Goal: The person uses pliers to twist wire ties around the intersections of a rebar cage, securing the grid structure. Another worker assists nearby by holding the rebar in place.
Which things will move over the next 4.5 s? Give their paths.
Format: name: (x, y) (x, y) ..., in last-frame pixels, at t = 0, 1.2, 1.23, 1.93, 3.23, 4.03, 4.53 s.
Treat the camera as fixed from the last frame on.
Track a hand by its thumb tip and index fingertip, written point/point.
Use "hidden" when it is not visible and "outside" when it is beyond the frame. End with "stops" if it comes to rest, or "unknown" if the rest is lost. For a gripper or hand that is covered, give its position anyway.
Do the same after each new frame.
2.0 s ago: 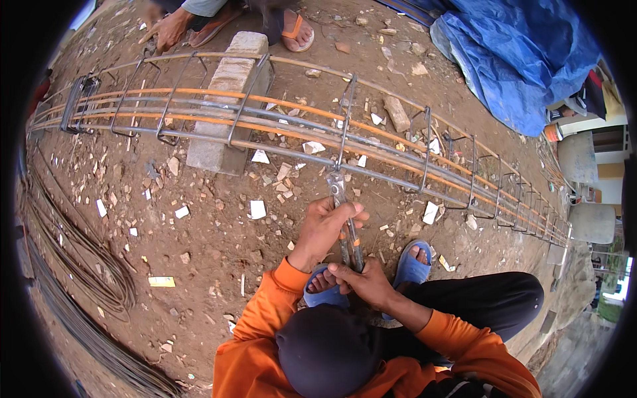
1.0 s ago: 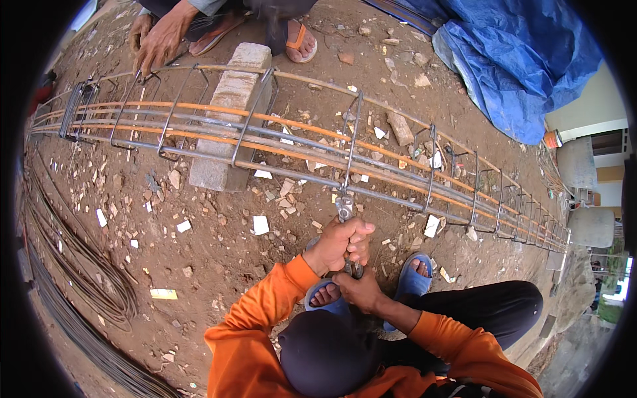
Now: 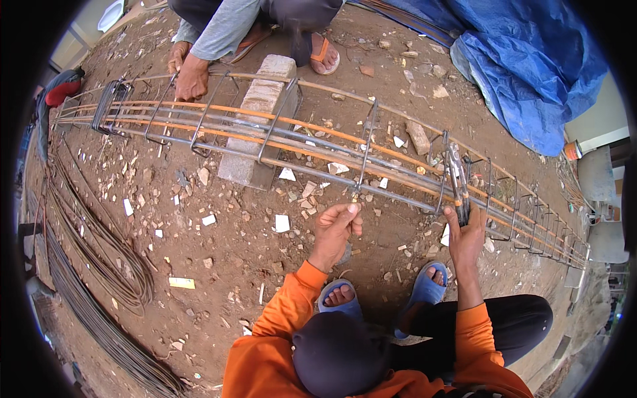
thin tie wire: (354, 203) (329, 239) (328, 239) (324, 221) (285, 195) (270, 160) (263, 175)
left hand: (351, 208)/(358, 208) (299, 241)/(300, 241) (301, 241)/(301, 241) (320, 224)/(323, 233) (263, 195)/(267, 192) (260, 157)/(257, 155) (250, 184)/(256, 179)
right hand: (449, 208)/(468, 199) (357, 246)/(357, 239) (355, 240)/(354, 235) (333, 226)/(334, 223) (307, 206)/(305, 198) (278, 169)/(275, 160) (279, 158)/(278, 152)

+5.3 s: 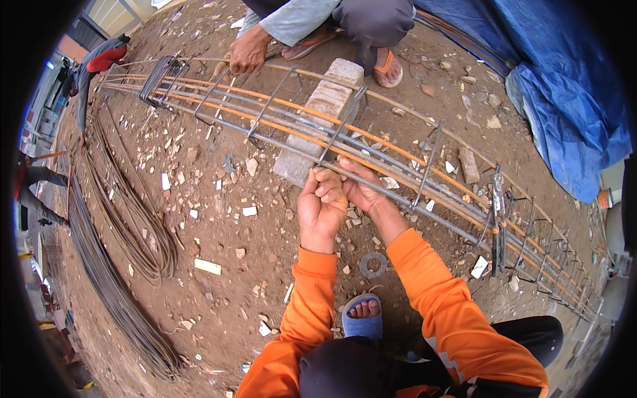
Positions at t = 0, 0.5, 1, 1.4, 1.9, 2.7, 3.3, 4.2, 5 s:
left hand: (309, 169)/(315, 171) (308, 171)/(319, 173) (308, 170)/(321, 172) (313, 163)/(324, 176) (313, 162)/(324, 170) (314, 154)/(312, 151) (313, 153)/(309, 153) (313, 149)/(311, 149) (310, 153)/(307, 154)
right hand: (343, 159)/(341, 158) (341, 163)/(341, 163) (340, 162)/(339, 164) (347, 160)/(338, 162) (343, 162)/(324, 159) (344, 165)/(320, 157) (342, 164)/(318, 160) (333, 158)/(330, 158) (331, 154)/(329, 158)

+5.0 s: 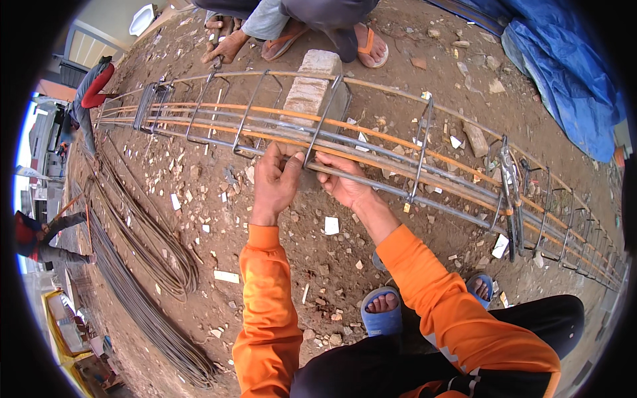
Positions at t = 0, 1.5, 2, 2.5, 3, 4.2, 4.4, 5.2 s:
thin tie wire: (305, 161) (305, 169) (307, 160) (314, 163) (307, 164) (302, 167) (300, 166) (385, 193)
left hand: (298, 155)/(295, 156) (302, 174)/(302, 167) (315, 172)/(308, 169) (315, 172)/(309, 172) (304, 175)/(299, 167) (297, 165)/(292, 176) (295, 167)/(294, 184) (388, 183)/(392, 187)
right hand: (320, 151)/(320, 155) (312, 175)/(318, 175) (319, 163)/(312, 157) (317, 160)/(320, 149) (340, 158)/(341, 146) (415, 173)/(410, 160) (432, 180)/(428, 164) (520, 240)/(525, 228)

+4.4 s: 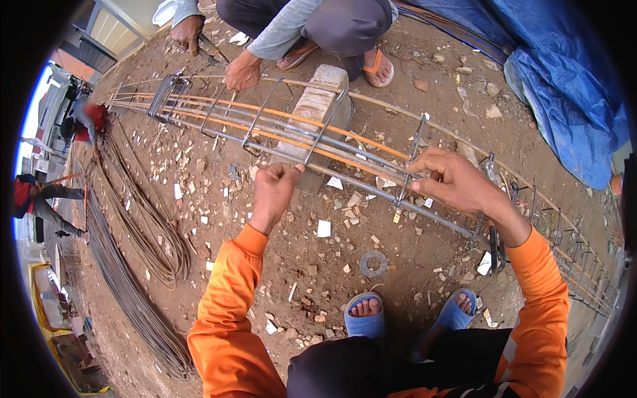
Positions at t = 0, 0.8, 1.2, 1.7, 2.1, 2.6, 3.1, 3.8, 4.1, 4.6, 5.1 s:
metal pliers with orange and black handles: (496, 211) (505, 211) (518, 214) (483, 170) (402, 187) (277, 143) (274, 140) (298, 147) (319, 190) (277, 211) (279, 206)
thin tie wire: (302, 167) (377, 201) (373, 205) (290, 165) (304, 169) (280, 154) (287, 160) (301, 163) (309, 161) (329, 169) (329, 167)
left hand: (297, 167)/(294, 183) (381, 192)/(384, 196) (372, 198)/(378, 198) (282, 170)/(284, 165) (299, 175)/(301, 167) (274, 162)/(276, 154) (284, 171)/(281, 157) (281, 169)/(278, 157) (298, 156)/(299, 149) (331, 160)/(325, 156) (331, 160)/(326, 155)
right hand: (418, 186)/(416, 173) (502, 250)/(508, 240) (517, 255)/(512, 246) (496, 208)/(502, 207) (435, 225)/(442, 223) (350, 164)/(319, 141) (331, 151)/(315, 134) (351, 161)/(333, 141) (315, 235)/(323, 241) (277, 241)/(281, 230) (284, 228)/(280, 224)

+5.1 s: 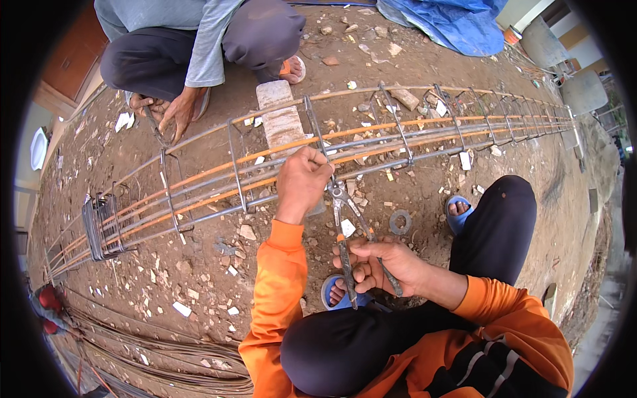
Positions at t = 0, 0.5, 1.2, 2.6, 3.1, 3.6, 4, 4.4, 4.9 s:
metal pliers with orange and black handles: (353, 231) (350, 233) (347, 237) (371, 228) (372, 227) (393, 194) (391, 193) (368, 170) (366, 151)
thin tie wire: (331, 174) (333, 176) (332, 176) (337, 180) (333, 179) (340, 180) (337, 180) (330, 187) (336, 185)
left hand: (330, 167)/(321, 167) (330, 167)/(322, 167) (329, 166)/(322, 167) (332, 168)/(324, 166) (332, 164)/(325, 163) (335, 165)/(327, 165) (334, 165)/(328, 164) (333, 190)/(328, 174) (342, 187)/(334, 186)
right hand: (356, 247)/(341, 249) (349, 251)/(341, 261) (343, 248)/(332, 259) (387, 237)/(375, 253) (379, 252)/(366, 251) (417, 215)/(415, 191) (425, 208)/(424, 192) (416, 165)/(405, 148) (402, 124)/(379, 111)

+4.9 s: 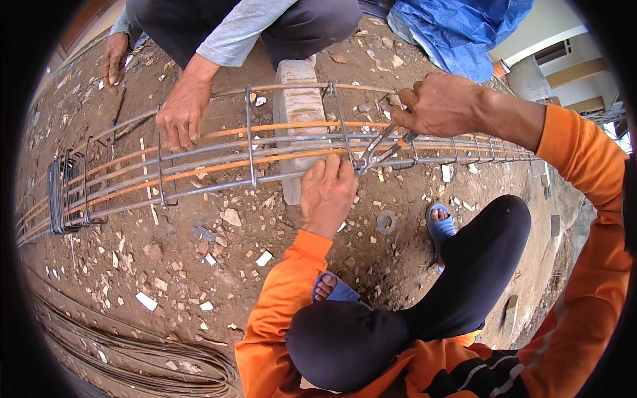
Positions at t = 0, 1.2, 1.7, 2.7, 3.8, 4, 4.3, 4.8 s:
metal pliers with orange and black handles: (389, 143) (384, 216) (382, 198) (374, 207) (363, 210) (373, 214) (439, 212) (445, 195)
thin tie wire: (355, 171) (367, 167) (351, 173) (356, 171) stops
left hand: (351, 177)/(345, 174) (341, 186)/(341, 166) (342, 183)/(342, 166) (335, 184)/(338, 167) (319, 172)/(312, 167) (325, 167)/(320, 162) (400, 177)/(399, 170) (405, 185)/(404, 172)
right hand: (427, 125)/(408, 109) (392, 250)/(383, 243) (404, 222)/(405, 188) (381, 233)/(376, 218) (369, 228)/(375, 212) (385, 233)/(390, 226) (443, 231)/(444, 240) (462, 216)/(459, 216)

